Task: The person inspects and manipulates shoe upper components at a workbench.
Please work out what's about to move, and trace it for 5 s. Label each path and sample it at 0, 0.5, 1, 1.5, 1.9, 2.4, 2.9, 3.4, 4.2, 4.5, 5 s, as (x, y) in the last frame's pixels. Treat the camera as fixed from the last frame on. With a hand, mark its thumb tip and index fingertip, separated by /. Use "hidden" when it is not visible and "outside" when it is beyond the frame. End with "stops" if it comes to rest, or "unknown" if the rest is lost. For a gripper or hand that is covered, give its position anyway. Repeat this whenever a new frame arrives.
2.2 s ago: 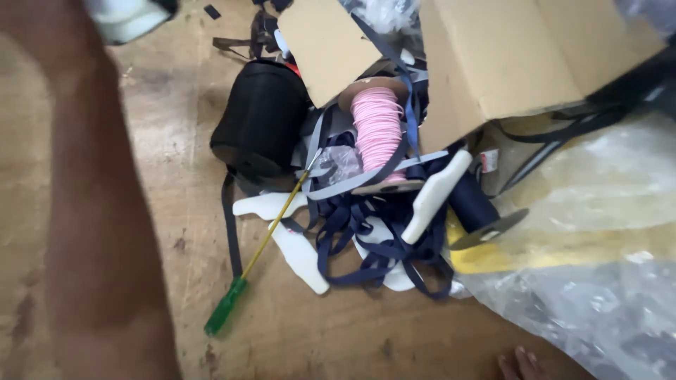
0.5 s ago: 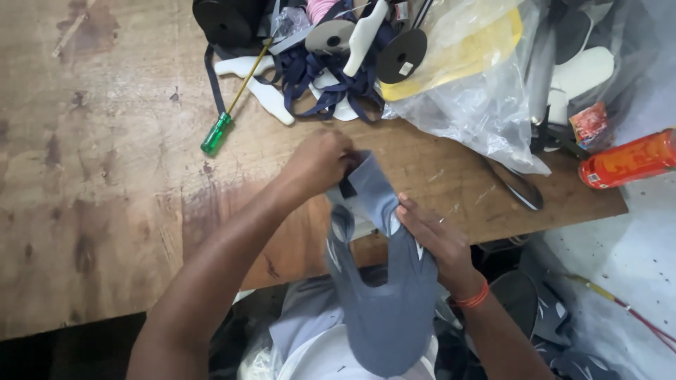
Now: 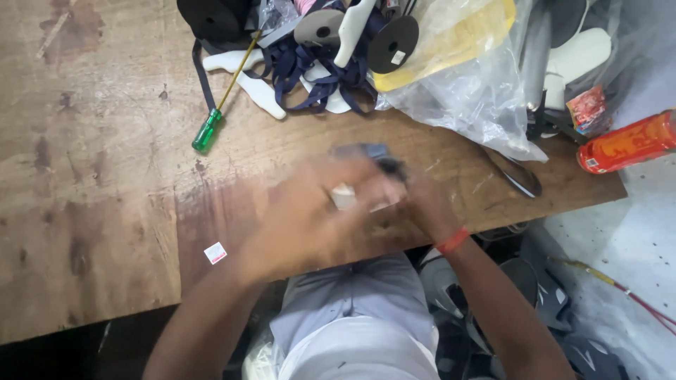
gray fabric shoe upper with white logo: (368, 169) (343, 177) (357, 147) (370, 163) (367, 168) (366, 142) (370, 138) (368, 156) (368, 172) (372, 173) (391, 177)
left hand: (392, 198)/(384, 198) (366, 213)/(355, 190) (345, 186)/(345, 178) (355, 195)/(357, 181) (363, 200)/(364, 176) (372, 201)/(365, 169) (369, 201)/(361, 169) (369, 193)/(367, 172) (373, 191)/(370, 167) (375, 200)/(374, 182) (377, 215)/(379, 208)
right hand: (400, 187)/(404, 171) (378, 214)/(381, 228) (363, 184)/(364, 163) (375, 186)/(377, 175) (376, 181)/(380, 183) (364, 176)/(364, 173) (375, 169)/(377, 170) (366, 190)/(371, 182) (379, 184)/(369, 163) (377, 187)/(370, 166) (369, 204)/(365, 186)

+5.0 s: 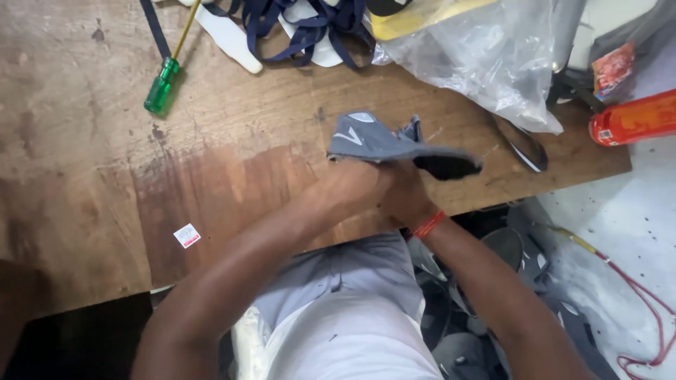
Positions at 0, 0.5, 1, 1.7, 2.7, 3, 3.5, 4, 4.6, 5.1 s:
gray fabric shoe upper with white logo: (391, 146) (370, 112) (357, 120) (360, 115) (369, 148) (367, 143) (385, 142) (321, 132) (315, 143) (333, 148)
left hand: (373, 187)/(376, 180) (344, 153)/(349, 142) (345, 172)/(348, 143) (353, 144)/(359, 130) (354, 216)/(349, 215) (345, 212)/(343, 215) (371, 199)/(374, 184) (339, 178)/(345, 156) (326, 150)/(330, 135) (340, 155)/(344, 125)
right hand: (366, 177)/(361, 156) (380, 164)/(375, 141) (372, 168)/(359, 141) (377, 163)/(368, 140) (387, 162)/(377, 146) (384, 168)/(380, 154) (369, 168)/(361, 138) (346, 174)/(351, 147) (352, 150)/(354, 142) (358, 163)/(361, 157)

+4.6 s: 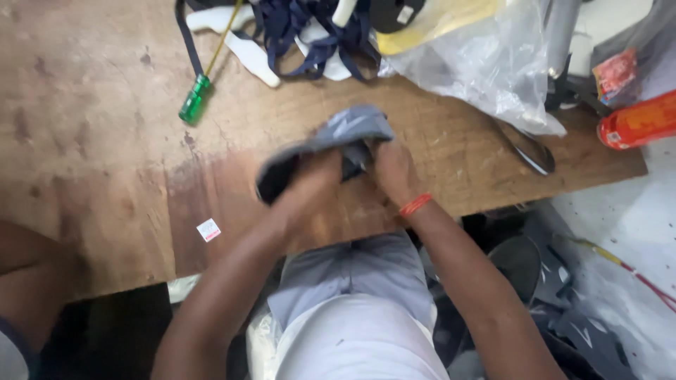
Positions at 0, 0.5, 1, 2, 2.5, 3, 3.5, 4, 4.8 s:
gray fabric shoe upper with white logo: (327, 146) (344, 151) (349, 147) (348, 148) (351, 155) (351, 153) (353, 166) (350, 166) (344, 158)
left hand: (338, 152)/(342, 139) (350, 157)/(355, 129) (366, 164)/(363, 138) (357, 139)/(352, 123) (352, 179)/(357, 156) (346, 184)/(352, 159) (355, 198)/(361, 184) (364, 203)/(359, 189) (380, 193)/(378, 158)
right hand: (362, 152)/(364, 145) (368, 165)/(370, 159) (383, 166)/(379, 152) (378, 176)/(370, 159) (359, 193)/(371, 162) (371, 194)/(368, 167) (358, 180)/(355, 160) (351, 168)/(348, 152) (385, 146)/(373, 117)

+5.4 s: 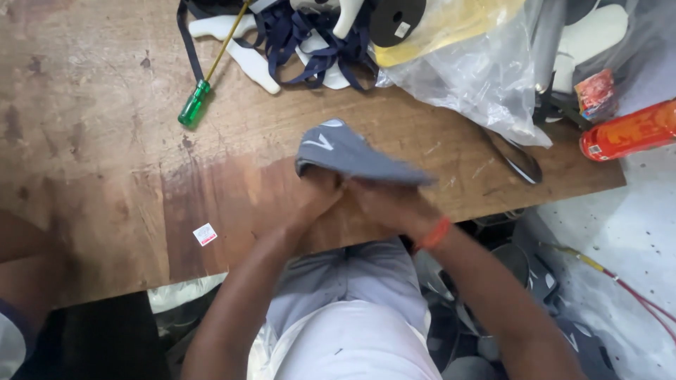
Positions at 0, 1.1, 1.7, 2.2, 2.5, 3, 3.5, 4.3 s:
gray fabric shoe upper with white logo: (354, 156) (378, 155) (375, 158) (378, 149) (381, 151) (387, 161) stops
left hand: (345, 181)/(343, 159) (354, 167)/(357, 152) (346, 172)/(352, 165) (350, 175)/(349, 170) (354, 172)/(355, 157) (355, 195)/(360, 174) (361, 184)/(365, 172) (370, 214)/(372, 175)
right hand: (351, 189)/(346, 170) (357, 169)/(364, 145) (357, 156)/(361, 138) (366, 157)/(370, 138) (365, 156)/(367, 137) (383, 162)/(376, 146) (387, 167)/(385, 153) (389, 176)/(381, 153)

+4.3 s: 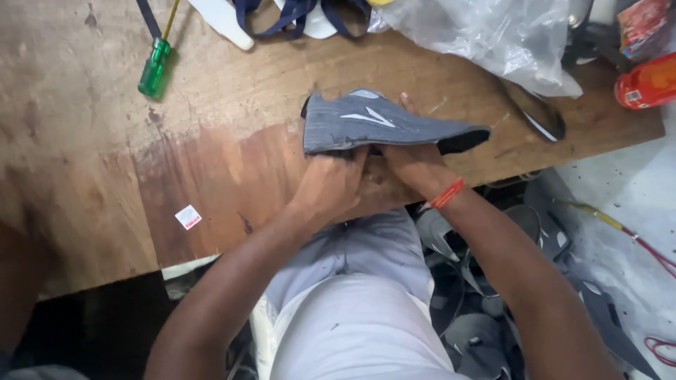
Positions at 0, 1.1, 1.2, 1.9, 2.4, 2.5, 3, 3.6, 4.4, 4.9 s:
gray fabric shoe upper with white logo: (380, 123) (376, 136) (385, 125) (389, 106) (406, 134) (403, 130) (395, 151) (378, 149) (354, 168) (619, 201)
left hand: (360, 182)/(360, 138) (377, 212)/(362, 173) (379, 211)/(367, 162) (371, 208)/(372, 187) (373, 215)/(364, 166) (380, 215)/(370, 163) (388, 198)/(379, 172) (394, 198)/(375, 179) (386, 235)/(387, 217) (606, 297)/(653, 279)
right hand: (380, 138)/(370, 111) (363, 151)/(352, 131) (372, 136)/(361, 117) (323, 144)/(332, 128) (423, 175)/(427, 143) (421, 174)/(424, 142) (438, 174)/(413, 160) (428, 158)/(396, 167) (431, 154)/(412, 153) (379, 186)/(382, 180)

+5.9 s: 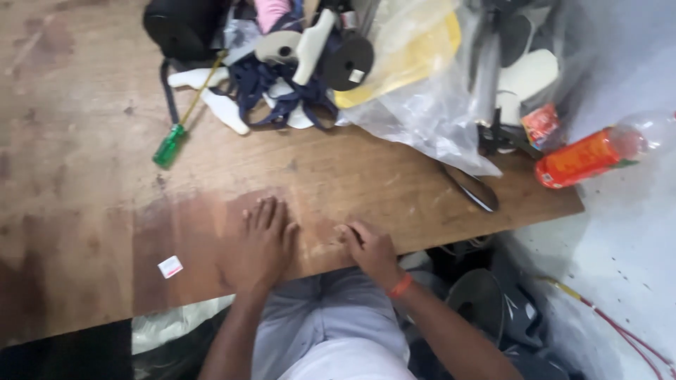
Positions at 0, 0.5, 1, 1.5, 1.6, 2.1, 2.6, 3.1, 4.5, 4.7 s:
left hand: (294, 226)/(280, 202) (295, 225)/(282, 199) (295, 227)/(286, 202) (296, 223)/(286, 198) (298, 221)/(287, 196) (303, 229)/(287, 199) (303, 232)/(285, 201) (300, 227)/(281, 197) (308, 226)/(280, 193) (311, 223)/(284, 188)
right hand: (344, 230)/(344, 229) (370, 211)/(374, 211) (370, 208)/(374, 210) (373, 209)/(378, 210) (373, 208)/(378, 210) (370, 212)/(376, 217) stops

